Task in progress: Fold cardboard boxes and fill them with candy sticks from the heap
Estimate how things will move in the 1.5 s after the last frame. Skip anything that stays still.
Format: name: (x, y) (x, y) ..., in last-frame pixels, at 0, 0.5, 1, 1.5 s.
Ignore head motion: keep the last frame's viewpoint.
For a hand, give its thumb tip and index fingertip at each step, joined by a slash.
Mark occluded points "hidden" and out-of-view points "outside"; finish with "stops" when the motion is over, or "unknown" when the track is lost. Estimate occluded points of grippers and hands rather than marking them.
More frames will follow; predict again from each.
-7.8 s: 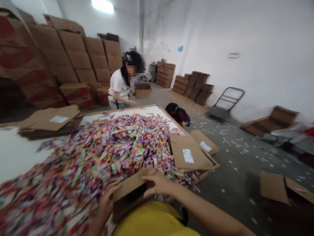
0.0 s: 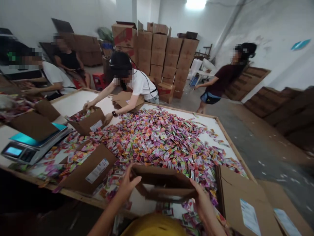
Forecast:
brown cardboard box with white label: (163, 184) (163, 196) (168, 187) (169, 197)
left hand: (140, 176)/(137, 164) (147, 185)/(149, 177) (165, 200)/(156, 189) (158, 192)/(158, 192)
right hand: (192, 181)/(189, 179) (179, 192)/(184, 171) (172, 203)/(172, 189) (172, 195)/(172, 193)

